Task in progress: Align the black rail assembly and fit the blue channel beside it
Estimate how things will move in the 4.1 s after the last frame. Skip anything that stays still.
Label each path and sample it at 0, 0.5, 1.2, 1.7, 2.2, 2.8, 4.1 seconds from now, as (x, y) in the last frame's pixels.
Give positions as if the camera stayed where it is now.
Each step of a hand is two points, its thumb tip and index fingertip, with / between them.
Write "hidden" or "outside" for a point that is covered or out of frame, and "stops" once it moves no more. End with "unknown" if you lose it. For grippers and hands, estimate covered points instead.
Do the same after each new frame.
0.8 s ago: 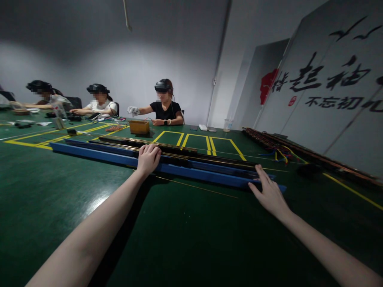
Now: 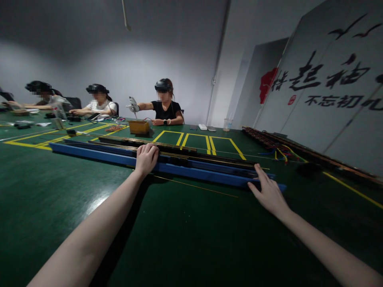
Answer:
bundle of thin brass rods: (151, 150) (159, 153) (156, 152) (158, 154) (152, 152) (156, 152) (156, 153)
left hand: (157, 151)/(159, 151) (169, 157)/(173, 154) (167, 157)/(170, 153) (168, 159)/(172, 153) (161, 152)/(163, 152) (165, 155)/(169, 153) (168, 155)/(169, 155)
right hand: (249, 180)/(255, 164) (249, 181)/(253, 163) (249, 182)/(250, 167) (248, 184)/(245, 173) stops

